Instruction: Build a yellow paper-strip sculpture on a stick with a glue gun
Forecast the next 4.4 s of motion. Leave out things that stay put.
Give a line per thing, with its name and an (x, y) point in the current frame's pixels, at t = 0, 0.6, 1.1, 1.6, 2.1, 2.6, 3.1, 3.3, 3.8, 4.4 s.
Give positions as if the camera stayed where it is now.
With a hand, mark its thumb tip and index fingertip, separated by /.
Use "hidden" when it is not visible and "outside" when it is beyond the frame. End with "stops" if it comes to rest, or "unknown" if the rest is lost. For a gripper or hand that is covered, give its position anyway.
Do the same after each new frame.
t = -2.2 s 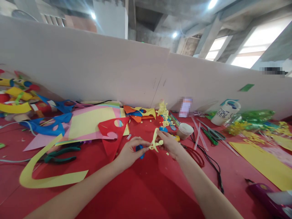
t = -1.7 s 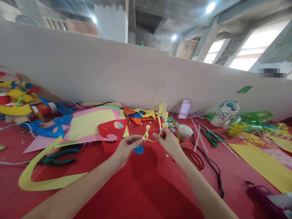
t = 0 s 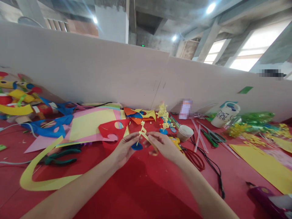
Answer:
stick sculpture with blue round base: (140, 137) (136, 133) (133, 129) stops
narrow yellow paper strip: (147, 137) (152, 138) (142, 128) (136, 124) (136, 124) (136, 124) (137, 123) (137, 123) (137, 123) (141, 129)
yellow glue gun: (176, 144) (171, 141) (179, 122) (155, 132) (153, 132) (153, 133) (154, 132) (154, 132) (154, 132) (162, 130)
left hand: (140, 137)/(139, 134) (135, 134)/(135, 130) (133, 131)/(132, 127) stops
right hand: (148, 136)/(143, 138) (175, 147)/(181, 150) (175, 135)/(176, 132) (153, 140)/(151, 135) (151, 139)/(150, 136) (151, 140)/(149, 135) (152, 139)/(150, 136) (152, 139)/(150, 136) (151, 139)/(150, 135) (158, 138)/(156, 135)

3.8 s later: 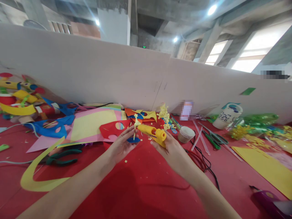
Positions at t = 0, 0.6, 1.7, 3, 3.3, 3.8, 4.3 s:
stick sculpture with blue round base: (135, 130) (134, 129) (135, 130) (135, 131) (139, 133) (144, 140) (144, 140)
narrow yellow paper strip: (138, 124) (142, 130) (142, 132) (141, 131) (144, 133) (147, 136) (147, 134)
yellow glue gun: (155, 133) (163, 131) (157, 132) (168, 134) (167, 141) (175, 140) (175, 140)
left hand: (134, 131)/(134, 126) (133, 131)/(133, 126) (135, 131)/(135, 127) (134, 131)/(133, 127) (139, 134)/(137, 132) (144, 140)/(144, 136) (144, 140)/(143, 136)
right hand: (152, 140)/(150, 136) (159, 139)/(157, 136) (154, 140)/(152, 135) (168, 139)/(172, 145) (164, 136)/(167, 140) (150, 138)/(147, 139) (150, 139)/(148, 138)

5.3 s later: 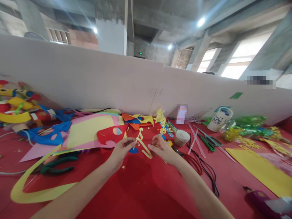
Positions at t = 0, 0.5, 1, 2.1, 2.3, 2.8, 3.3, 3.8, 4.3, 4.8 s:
stick sculpture with blue round base: (136, 141) (141, 146) (142, 147) (141, 146) (140, 145) (140, 144) (142, 149) (144, 150) (142, 150) (140, 147)
narrow yellow paper strip: (145, 148) (144, 144) (145, 144) (152, 154) (151, 158) (148, 153) (147, 152) (145, 147) (149, 146) (149, 148)
yellow glue gun: (169, 144) (169, 144) (169, 144) (166, 145) (167, 143) (165, 140) (161, 144) (159, 145) (162, 143) (163, 140)
left hand: (138, 143)/(137, 141) (141, 146)/(140, 145) (143, 149)/(142, 145) (140, 146)/(141, 144) (139, 146)/(140, 144) (140, 146)/(141, 144) (143, 149)/(142, 148) (144, 151)/(143, 148) (143, 150)/(144, 146) (142, 147)/(141, 146)
right hand: (147, 148)/(151, 144) (143, 149)/(142, 144) (146, 145)/(144, 145) (167, 149)/(174, 153) (168, 147)/(173, 149) (157, 148)/(159, 147) (149, 151)/(151, 151) (148, 153)/(152, 156) (152, 150)/(156, 152) (158, 145)/(159, 147)

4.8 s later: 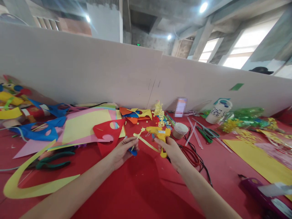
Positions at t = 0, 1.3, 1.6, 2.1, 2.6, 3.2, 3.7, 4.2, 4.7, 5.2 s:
stick sculpture with blue round base: (136, 141) (134, 136) (133, 136) (132, 135) (134, 135) (134, 136) (134, 136) (134, 137) (131, 136) (135, 144)
narrow yellow paper strip: (146, 142) (135, 133) (135, 133) (146, 137) (142, 135) (136, 131) (135, 131) (135, 132) (139, 145) (136, 156)
yellow glue gun: (160, 133) (152, 142) (151, 142) (166, 130) (168, 134) (170, 138) stops
left hand: (139, 141)/(138, 140) (136, 138)/(136, 136) (135, 138)/(136, 136) (134, 137)/(134, 135) (137, 137)/(136, 136) (137, 137)/(136, 134) (136, 137)/(136, 135) (136, 137)/(136, 136) (134, 135)/(133, 136) (138, 145)/(140, 144)
right hand: (155, 139)/(156, 140) (149, 148)/(149, 146) (149, 148)/(149, 147) (160, 137)/(159, 137) (149, 136)/(150, 135) (139, 134)/(136, 133) (139, 134)/(136, 133) (136, 135)/(136, 134) (144, 141)/(145, 136) (142, 143)/(138, 144)

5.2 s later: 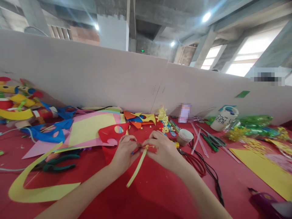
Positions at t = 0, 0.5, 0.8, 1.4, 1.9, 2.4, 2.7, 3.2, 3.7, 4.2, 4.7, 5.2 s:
stick sculpture with blue round base: (141, 149) (148, 154) (147, 149) (143, 141) stops
narrow yellow paper strip: (141, 162) (151, 147) (153, 144) (148, 137) (148, 137) (146, 138) (146, 141) (146, 137) (147, 137) (148, 139) (148, 140) (146, 139)
left hand: (143, 150)/(145, 149) (149, 156)/(152, 155) (149, 150)/(149, 150) (144, 142)/(142, 139) (144, 143)/(142, 137) (144, 144)/(143, 138) (143, 143)/(142, 139) (143, 143)/(141, 136) (143, 143)/(141, 137) (144, 145)/(143, 140) (144, 144)/(140, 138) (145, 142)/(142, 141)
right hand: (147, 149)/(143, 149) (153, 135)/(154, 129) (153, 141)/(146, 133) (149, 141)/(147, 141) (147, 141)/(148, 142) (147, 140)/(153, 138) (147, 141)/(149, 139) (149, 141)/(148, 141) (150, 141)/(150, 142) (150, 144)/(149, 142) (148, 144)/(147, 142) (149, 146)/(147, 144)

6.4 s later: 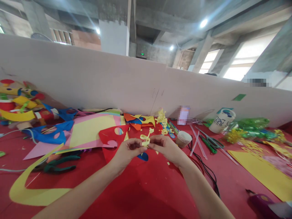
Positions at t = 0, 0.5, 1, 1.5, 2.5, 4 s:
left hand: (148, 149)/(143, 146) (146, 145)/(142, 145) (145, 145)/(142, 145) (148, 149)/(144, 147) (144, 146)/(139, 137) (142, 142)/(143, 146)
right hand: (146, 145)/(145, 145) (147, 144)/(146, 141) (147, 144)/(144, 139) (148, 145)/(148, 147) (153, 139)/(153, 146) (158, 143)/(158, 145)

